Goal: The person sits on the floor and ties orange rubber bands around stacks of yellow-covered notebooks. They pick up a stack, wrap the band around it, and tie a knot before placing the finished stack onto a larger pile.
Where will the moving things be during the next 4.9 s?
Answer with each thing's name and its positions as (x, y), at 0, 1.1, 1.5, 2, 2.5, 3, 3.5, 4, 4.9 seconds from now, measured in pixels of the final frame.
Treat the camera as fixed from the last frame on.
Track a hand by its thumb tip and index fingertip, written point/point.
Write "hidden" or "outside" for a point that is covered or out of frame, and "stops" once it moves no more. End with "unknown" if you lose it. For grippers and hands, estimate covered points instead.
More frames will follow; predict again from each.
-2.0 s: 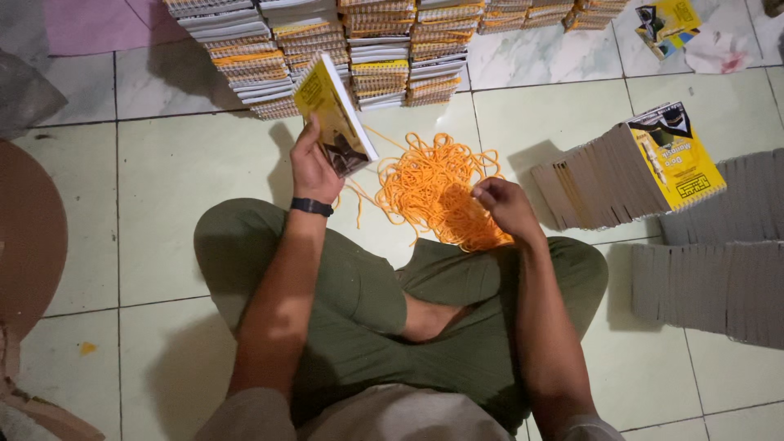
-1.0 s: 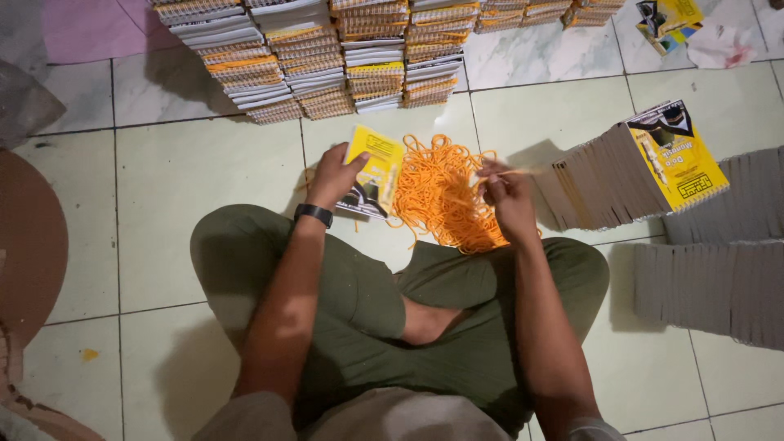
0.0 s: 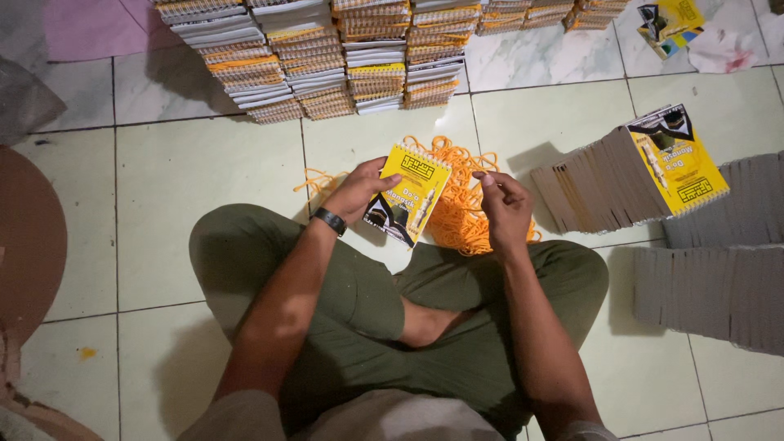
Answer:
yellow spiral-bound booklet: (407, 196) (415, 208) (410, 218) (390, 226) (389, 222) (381, 223) stops
orange cord: (472, 175) (458, 187) (439, 181) (414, 174) (348, 171) (442, 185) (419, 194) (419, 190) (368, 152)
left hand: (402, 179)/(409, 165) (415, 196)/(423, 173) (414, 202)/(421, 181) (406, 167)/(413, 168) (300, 116)/(308, 110) (314, 112)/(322, 107) (422, 193)/(428, 191) (424, 183)/(428, 177) (363, 134)/(370, 127)
right hand: (487, 175)/(478, 173) (447, 197)/(456, 171) (442, 198)/(449, 169) (430, 197)/(433, 176) (449, 216)/(430, 188) (541, 166)/(550, 152) (438, 188)/(438, 165) (426, 199)/(433, 175) (449, 201)/(454, 202)

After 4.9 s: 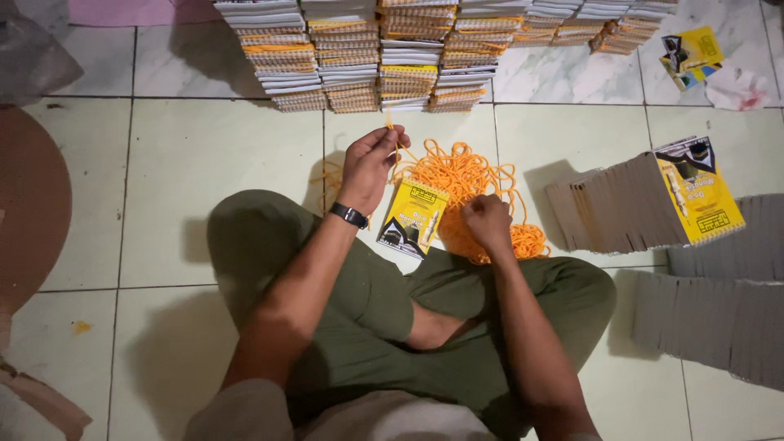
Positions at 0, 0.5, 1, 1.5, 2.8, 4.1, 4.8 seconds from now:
orange cord: (397, 152) (390, 148) (388, 150) (441, 194) (444, 200) (449, 198) (441, 198)
left hand: (394, 133)/(402, 127) (384, 127)/(391, 121) (382, 127)/(387, 119) (441, 183)/(445, 182) (441, 188)/(445, 191) (449, 198)/(454, 195) (441, 195)/(447, 188)
right hand: (464, 208)/(468, 210) (470, 207)/(477, 215) (474, 206)/(481, 213) (458, 198)/(460, 173) (446, 203)/(447, 205) (457, 193)/(457, 196) (446, 200)/(446, 199)

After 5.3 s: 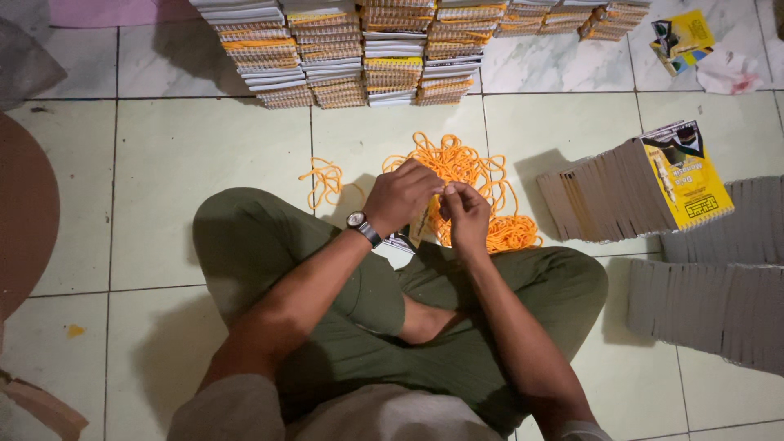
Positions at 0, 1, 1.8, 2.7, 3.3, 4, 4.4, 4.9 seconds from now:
yellow spiral-bound booklet: (410, 233) (410, 233) (410, 233) (410, 233) (410, 233) (410, 233) (410, 233) (399, 221)
orange cord: (440, 190) (435, 193) (434, 190) (442, 195) (431, 193) (434, 198) (440, 188) (514, 195)
left hand: (440, 187)/(441, 187) (435, 188)/(427, 186) (431, 193)/(432, 184) (438, 201)/(432, 202) (432, 199)/(425, 194) (435, 201)/(429, 198) (430, 192)/(419, 170) (418, 185)/(385, 183)
right hand: (450, 186)/(441, 189) (436, 190)/(440, 188) (444, 194)/(445, 192) (447, 187)/(445, 193) (433, 198)/(428, 186) (437, 195)/(432, 199) (454, 180)/(444, 189) (670, 180)/(651, 190)

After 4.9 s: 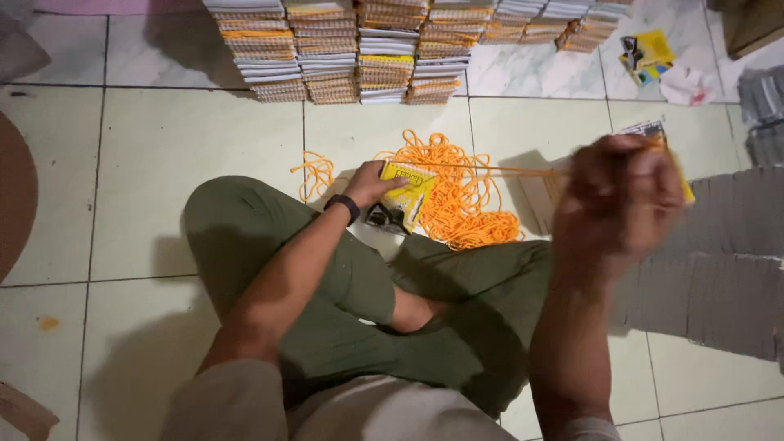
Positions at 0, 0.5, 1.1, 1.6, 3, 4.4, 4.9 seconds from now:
yellow spiral-bound booklet: (401, 197) (363, 195) (412, 359) (377, 250) (404, 319) (307, 269) (305, 265)
orange cord: (508, 170) (524, 179) (437, 221) (448, 211) (407, 225) (339, 220) (335, 221)
left hand: (410, 178)/(378, 175) (364, 148)/(366, 138) (442, 292)/(418, 305) (358, 165)/(367, 183) (391, 239)/(396, 217) (331, 217)/(327, 218) (328, 215)/(326, 214)
right hand: (644, 151)/(629, 160) (668, 181)/(652, 175) (418, 69)/(403, 87) (555, 228)/(527, 227) (424, 221)/(416, 224) (343, 216)/(351, 215) (337, 227)/(336, 213)

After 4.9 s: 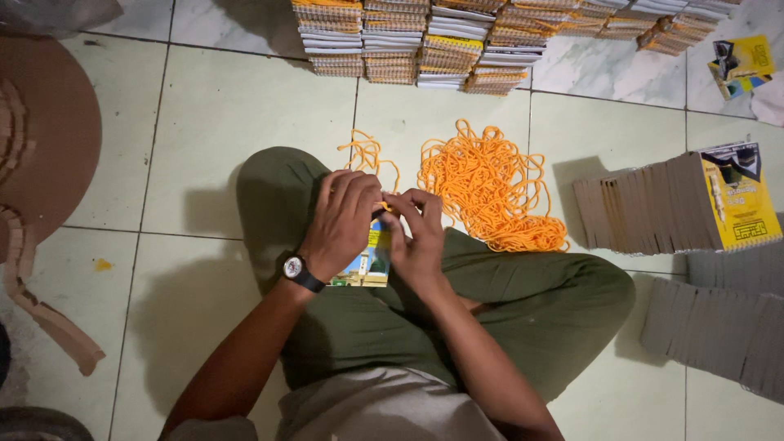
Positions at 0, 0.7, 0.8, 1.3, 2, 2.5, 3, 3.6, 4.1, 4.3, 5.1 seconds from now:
yellow spiral-bound booklet: (369, 252) (368, 248) (369, 247) (372, 250) (368, 254) (369, 257) (370, 261) (371, 254) (435, 228) (481, 201) outside
orange cord: (385, 205) (385, 200) (385, 196) (392, 204) (379, 207) (385, 207) (387, 214) (385, 204) (436, 195) (490, 177) outside
left hand: (379, 198)/(377, 197) (376, 194)/(374, 198) (374, 193)/(369, 195) (379, 197)/(375, 200) (374, 201)/(370, 200) (381, 203)/(377, 204) (382, 206)/(377, 205) (385, 205)/(389, 195) (439, 201)/(428, 135) (448, 200)/(444, 182) (450, 158)/(448, 137)
right hand: (385, 211)/(387, 197) (396, 206)/(396, 187) (400, 213)/(404, 188) (417, 200)/(405, 195) (387, 220)/(377, 213) (392, 200)/(396, 196) (378, 223)/(386, 210) (400, 210)/(397, 205) (433, 222)/(451, 176) (478, 207)/(506, 172) outside

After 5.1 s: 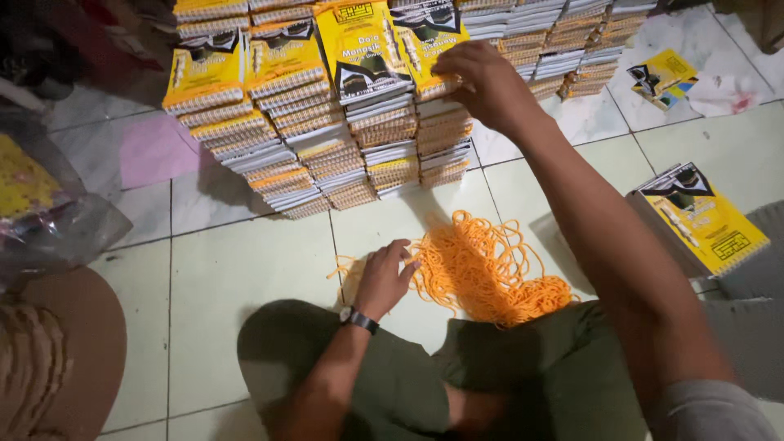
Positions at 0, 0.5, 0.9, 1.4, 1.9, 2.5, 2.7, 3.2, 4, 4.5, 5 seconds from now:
yellow spiral-bound booklet: (430, 43) (427, 32) (448, 60) (448, 60) hidden hidden hidden hidden hidden hidden hidden
yellow spiral-bound booklet: (703, 219) (703, 219) (703, 219) (657, 229) (473, 268) (374, 249) (404, 297) (426, 331) (371, 287) (423, 328) (407, 322)
orange cord: hidden hidden hidden hidden hidden hidden (459, 289) (455, 287) (474, 241) (473, 276) (473, 270)
left hand: (418, 264)/(411, 246) (422, 269)/(419, 257) (416, 277)/(415, 275) (404, 304)/(404, 298) (447, 290)/(454, 280) (349, 243)/(344, 231) (394, 254)/(401, 246) (460, 296)/(465, 271) (355, 251)/(374, 239) (454, 289)/(456, 265) (443, 279)/(450, 280)
right hand: (444, 97)/(435, 70) (439, 82)/(430, 59) (504, 151)/(516, 116) (640, 263)/(644, 240) (493, 249)/(478, 252) (470, 297)/(471, 294) (453, 286)/(457, 288) (459, 280)/(455, 280) (588, 249)/(591, 237) (477, 277)/(482, 271) (501, 264)/(502, 265)

